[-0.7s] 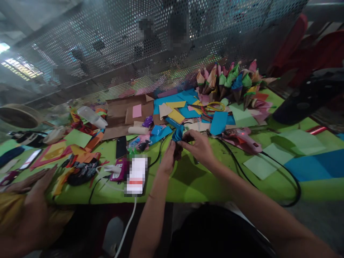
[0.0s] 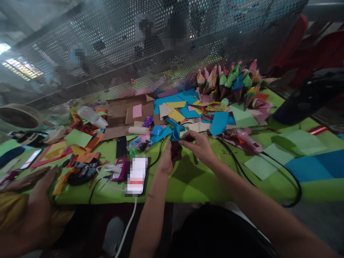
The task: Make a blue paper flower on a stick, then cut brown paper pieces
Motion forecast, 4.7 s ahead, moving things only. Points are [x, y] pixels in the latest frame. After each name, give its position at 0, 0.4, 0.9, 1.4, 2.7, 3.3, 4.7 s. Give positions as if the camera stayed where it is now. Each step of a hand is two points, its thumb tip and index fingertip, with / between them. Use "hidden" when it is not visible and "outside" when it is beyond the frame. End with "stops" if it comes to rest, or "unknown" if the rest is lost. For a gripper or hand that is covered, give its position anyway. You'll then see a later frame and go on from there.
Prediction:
left hand: [171, 137]/[178, 146] [171, 137]/[177, 145] [167, 135]/[176, 147] [172, 137]/[178, 147] [170, 136]/[177, 150] [164, 136]/[178, 148] [166, 137]/[177, 148]
right hand: [179, 141]/[182, 141] [179, 142]/[182, 142] [180, 139]/[184, 141] [178, 142]/[183, 143] [177, 141]/[184, 143] [181, 135]/[189, 140] [178, 142]/[182, 141]

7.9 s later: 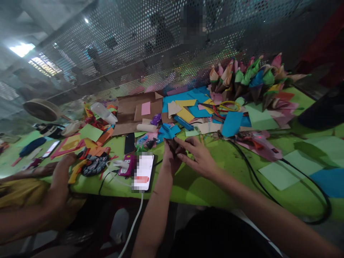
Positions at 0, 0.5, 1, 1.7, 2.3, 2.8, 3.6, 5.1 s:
left hand: [166, 137]/[173, 142] [166, 136]/[174, 142] [166, 138]/[176, 140] [166, 136]/[176, 141] [168, 136]/[177, 142] [168, 137]/[177, 144] [172, 138]/[178, 139] [180, 140]/[179, 139]

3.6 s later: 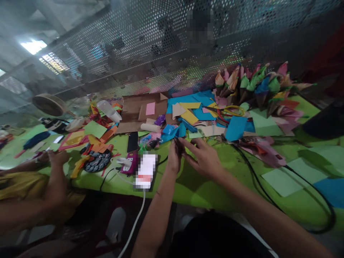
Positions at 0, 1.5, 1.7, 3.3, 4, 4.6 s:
blue paper flower with brown cone base: [181, 136] [179, 137] [180, 137] hidden [197, 157] [197, 157]
small dark tape dispenser: [153, 144] [153, 144] [153, 144] [153, 144] [157, 141] [161, 138]
left hand: [176, 138]/[182, 140] [184, 141]/[183, 140] [184, 141]/[183, 139] unknown
right hand: [184, 152]/[179, 140] [189, 151]/[180, 138] [190, 150]/[180, 137] [203, 138]/[199, 121] [202, 140]/[198, 125] [199, 141]/[193, 131]

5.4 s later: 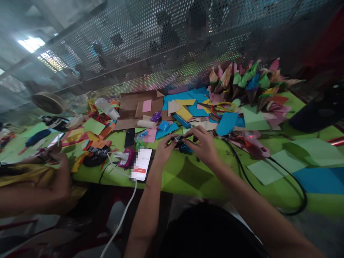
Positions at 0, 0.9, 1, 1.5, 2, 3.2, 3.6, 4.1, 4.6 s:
small dark tape dispenser: [178, 141] [180, 141] [179, 142] [180, 143] [179, 143] [174, 143] [173, 142] [170, 142] [170, 143]
left hand: [179, 140]/[179, 137] [180, 139]/[177, 138] [180, 139]/[178, 138] [181, 138]/[179, 138] [181, 138]/[178, 137] [175, 138]/[171, 138] [173, 138]/[170, 137] [173, 137]/[171, 137] [170, 134]/[172, 138]
right hand: [184, 138]/[184, 139] [185, 138]/[183, 139] [184, 139]/[182, 139] [185, 139]/[184, 141] [183, 137]/[184, 139] [186, 134]/[193, 134] [189, 132]/[191, 134] [188, 136]/[192, 131] [188, 133]/[192, 138]

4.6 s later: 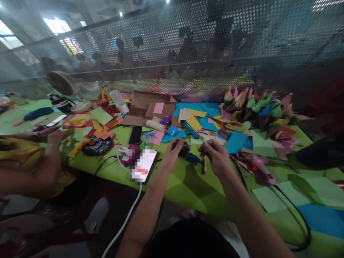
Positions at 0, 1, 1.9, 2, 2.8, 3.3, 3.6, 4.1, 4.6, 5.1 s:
small dark tape dispenser: [184, 149] [187, 151] [186, 151] [180, 146] [163, 138] [155, 134] stops
left hand: [183, 140]/[182, 144] [194, 149]/[190, 147] [186, 142]/[184, 144] [180, 137]/[178, 139] [177, 134]/[176, 131] [204, 143]/[204, 144] [201, 144]/[199, 146] [193, 139]/[193, 142] [192, 138]/[190, 142] [192, 139]/[187, 141]
right hand: [202, 143]/[204, 149] [194, 148]/[195, 150] [197, 147]/[195, 148] [200, 145]/[196, 144] [207, 138]/[203, 133] [202, 141]/[200, 129] [199, 143]/[198, 133] [203, 141]/[201, 136] stops

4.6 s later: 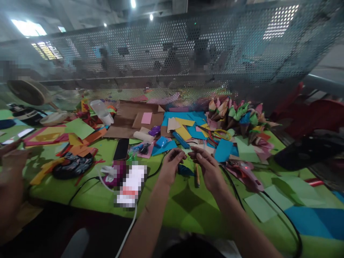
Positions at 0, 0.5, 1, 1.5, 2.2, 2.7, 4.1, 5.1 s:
blue paper flower with brown cone base: [184, 171] [184, 171] [184, 171] [184, 171] [184, 171] [184, 171] [182, 159] [183, 149]
left hand: [184, 152]/[183, 155] [185, 153]/[179, 154] [182, 150]/[181, 153] [182, 150]/[181, 154] [181, 151]/[183, 153] [187, 155]/[183, 156] [178, 167]/[181, 159] [181, 155]/[183, 154]
right hand: [196, 154]/[192, 149] [198, 153]/[193, 149] [198, 153]/[192, 149] [197, 154]/[193, 150] [197, 155]/[192, 151] [189, 160]/[189, 153] [198, 156]/[198, 156] [194, 157]/[194, 157]

